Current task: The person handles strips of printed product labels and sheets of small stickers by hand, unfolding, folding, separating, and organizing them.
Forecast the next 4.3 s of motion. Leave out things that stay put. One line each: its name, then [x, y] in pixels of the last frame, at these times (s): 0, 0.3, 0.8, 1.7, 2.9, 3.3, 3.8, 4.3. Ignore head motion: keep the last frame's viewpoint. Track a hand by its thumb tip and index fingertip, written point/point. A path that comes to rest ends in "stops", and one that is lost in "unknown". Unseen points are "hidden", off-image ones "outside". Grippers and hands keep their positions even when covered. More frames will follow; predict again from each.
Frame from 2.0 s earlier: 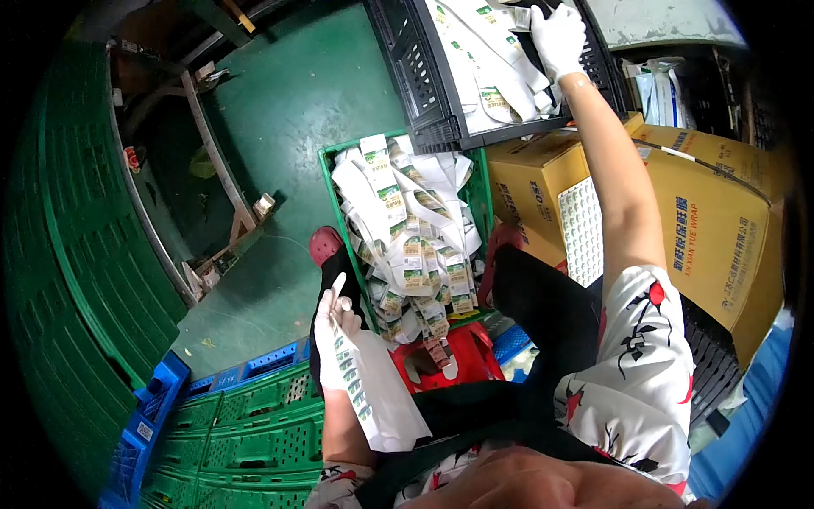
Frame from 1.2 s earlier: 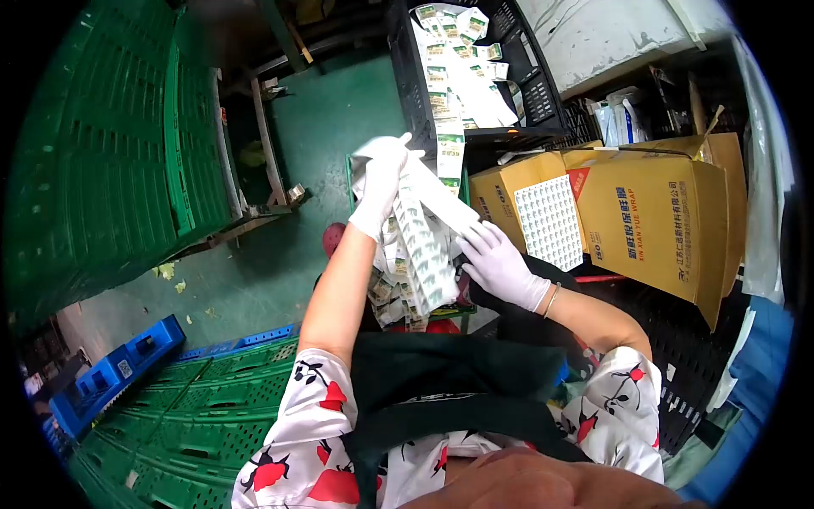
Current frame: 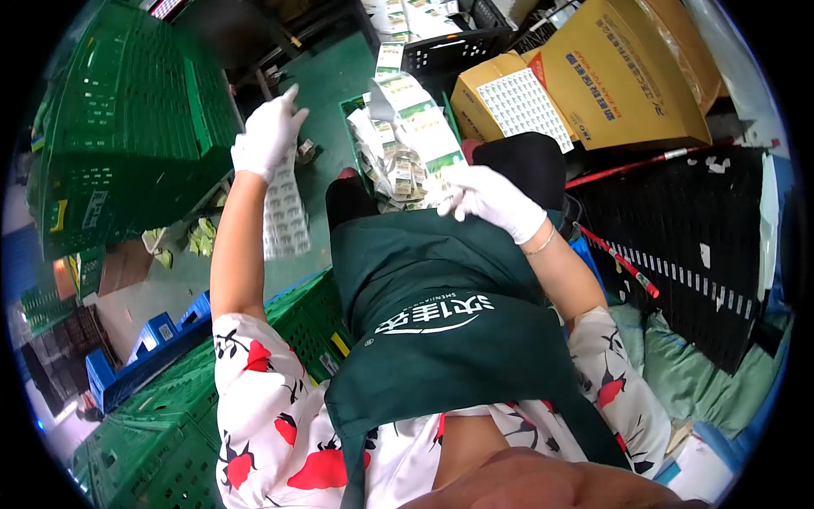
sheet of small green stickers: [282, 210] [324, 261] [416, 227] [423, 201] [432, 193] [429, 199] [422, 263] [420, 264]
long strip of printed product labels: [417, 117] [422, 118] [369, 117] [344, 95] [357, 104] [353, 97] [414, 131] [409, 138]
left hand: [307, 108]/[303, 85] [390, 156]/[401, 165] [346, 113]/[352, 110] [328, 104]/[341, 98] [331, 94]/[318, 75] [325, 92]/[322, 76] [384, 111]/[394, 123] [377, 112]/[398, 111]
right hand: [450, 174]/[430, 184] [443, 166]/[420, 174] [476, 165]/[468, 159] [483, 215]/[486, 202] [470, 187]/[454, 152] [468, 205]/[448, 185] [469, 127]/[451, 126] [453, 116]/[457, 111]

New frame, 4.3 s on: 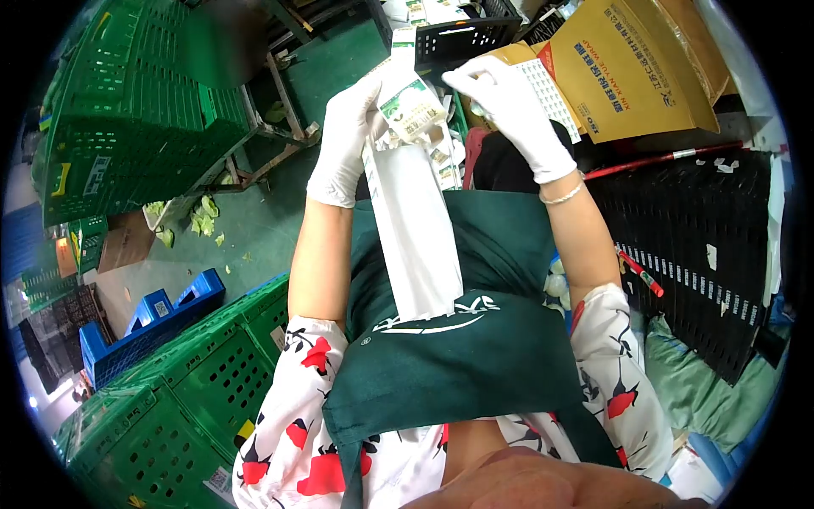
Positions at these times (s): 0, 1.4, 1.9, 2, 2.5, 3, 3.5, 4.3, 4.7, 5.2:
sheet of small green stickers: [413, 232] [423, 250] [380, 252] [373, 253] [357, 247] [363, 245] [369, 248] [414, 257] [396, 256] [394, 258]
long strip of printed product labels: [407, 102] [419, 108] [367, 100] [361, 101] [358, 97] [370, 92] [371, 89] [447, 104] [399, 99] [401, 112]
small narrow strip of stickers: [476, 107] [602, 108] [602, 159] [614, 186] [593, 284] [586, 254] [625, 231] [564, 178] [462, 113] [439, 103]
left hand: [375, 74]/[397, 76] [423, 136]/[420, 112] [364, 125]/[364, 106] [359, 127]/[358, 108] [352, 123]/[354, 104] [363, 117]/[365, 102] [366, 117]/[366, 99] [445, 141]/[447, 101] [401, 115]/[406, 98] [409, 132]/[412, 121]
right hand: [452, 79]/[456, 78] [612, 102]/[614, 101] [604, 156]/[596, 162] [615, 181]/[609, 185] [591, 281]/[589, 288] [586, 249]/[584, 259] [632, 227]/[632, 232] [465, 111]/[456, 116] [468, 104]/[459, 101] [428, 111]/[443, 95]

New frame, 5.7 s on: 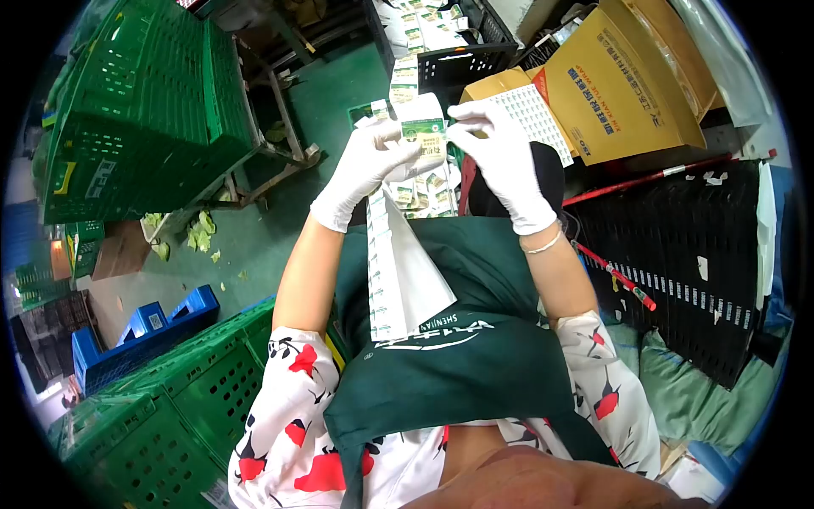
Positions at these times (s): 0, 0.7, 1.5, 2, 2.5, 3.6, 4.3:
sheet of small green stickers: [403, 270] [405, 270] [400, 168] [408, 194] [408, 178] [403, 222] [388, 279]
long strip of printed product labels: [421, 131] [412, 125] [355, 76] [364, 74] [361, 102] [395, 122] [464, 132]
left hand: [419, 145]/[424, 138] [414, 134]/[418, 128] [348, 75]/[351, 67] [360, 82]/[355, 70] [332, 96]/[341, 93] [354, 115]/[365, 131] [405, 207]/[419, 175]
right hand: [455, 136]/[458, 115] [467, 125]/[465, 104] [422, 185]/[426, 174] [410, 154]/[388, 124] [431, 176]/[420, 151] [453, 161]/[462, 183] [451, 157]/[441, 135]

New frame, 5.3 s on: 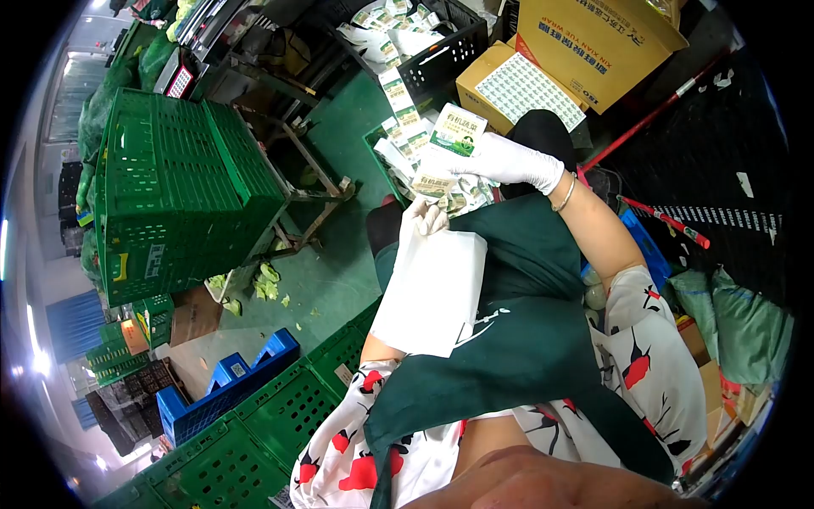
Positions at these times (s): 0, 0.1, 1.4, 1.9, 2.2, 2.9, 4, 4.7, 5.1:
sheet of small green stickers: [430, 293] [430, 293] [373, 287] [393, 266] [396, 272] [404, 265] [379, 269] [388, 277] [434, 231]
long strip of printed product labels: [452, 140] [451, 140] [409, 157] [399, 146] [402, 146] [390, 139] [391, 159] [396, 149] [368, 111]
left hand: [418, 192]/[431, 191] [419, 192]/[431, 191] [416, 193]/[422, 163] [407, 166]/[409, 147] [411, 172]/[413, 152] [410, 166]/[411, 157] [378, 156]/[385, 149] [394, 166]/[400, 153] [368, 127]/[364, 113]
right hand: [444, 165]/[433, 156] [444, 165]/[434, 155] [416, 178]/[431, 190] [418, 140]/[418, 138] [408, 145]/[422, 138] [404, 146]/[416, 129] [413, 180]/[411, 164] [409, 132]/[422, 88] [396, 205]/[401, 184]

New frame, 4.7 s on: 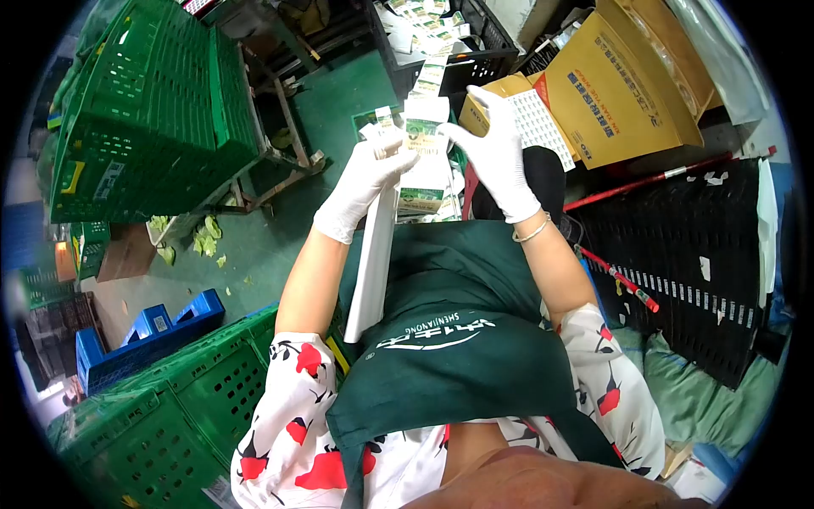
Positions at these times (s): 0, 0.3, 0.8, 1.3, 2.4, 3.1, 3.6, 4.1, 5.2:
sheet of small green stickers: [373, 265] [433, 230] [421, 221] [379, 247] [416, 176] [423, 174] [422, 171] [412, 188] [403, 255]
long strip of printed product labels: [424, 137] [407, 91] [410, 94] [430, 138] [352, 96] [340, 84] [343, 78] [350, 84] [439, 125]
left hand: [415, 154]/[423, 143] [402, 106]/[401, 91] [403, 112]/[400, 92] [410, 119]/[425, 119] [338, 104]/[346, 103] [328, 91]/[330, 81] [331, 86]/[327, 74] [343, 85]/[343, 74] [441, 147]/[445, 135]
right hand: [443, 126]/[473, 91] [406, 192]/[414, 174] [426, 156]/[422, 147] [436, 127]/[450, 79] [456, 191]/[463, 172] [472, 165]/[475, 156] [473, 156]/[478, 119] [491, 177]/[478, 147] [452, 126]/[466, 121]

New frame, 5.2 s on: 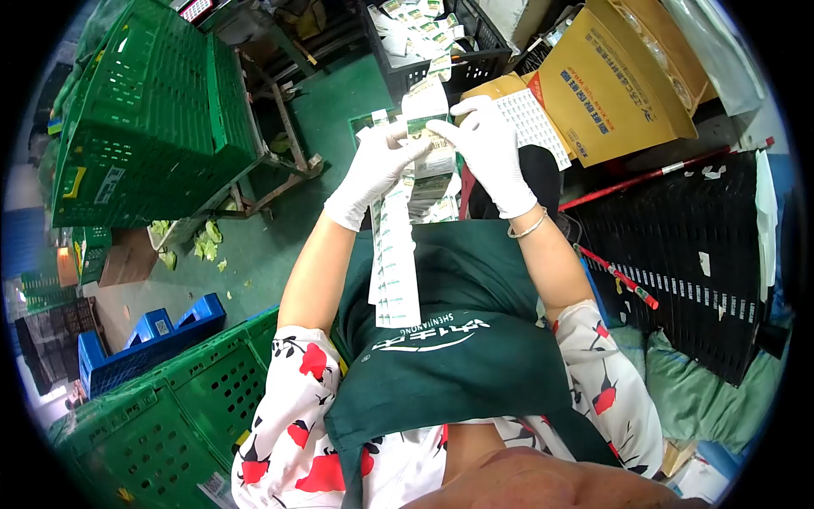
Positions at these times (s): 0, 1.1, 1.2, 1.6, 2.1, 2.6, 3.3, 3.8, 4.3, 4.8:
sheet of small green stickers: [394, 255] [383, 255] [386, 258] [370, 260] [387, 263] [418, 214] [411, 207] [353, 250] [383, 243] [375, 241]
long strip of printed product labels: [427, 125] [413, 127] [421, 126] [416, 141] [420, 132] [376, 96] [370, 95] [411, 131] [414, 120] [405, 137]
left hand: [430, 147]/[433, 135] [412, 136]/[419, 124] [423, 146]/[428, 129] [408, 136]/[415, 132] [425, 155]/[426, 144] [379, 106]/[381, 96] [371, 98]/[365, 86] [412, 143]/[417, 116] [416, 129]/[421, 119] [398, 114]/[405, 106]
right hand: [440, 126]/[455, 121] [452, 139]/[453, 121] [448, 127]/[453, 106] [430, 156]/[435, 155] [428, 128]/[427, 100] [418, 207]/[420, 179] [423, 183]/[400, 159] [438, 120]/[447, 137] [452, 107]/[446, 112] [433, 150]/[439, 160]

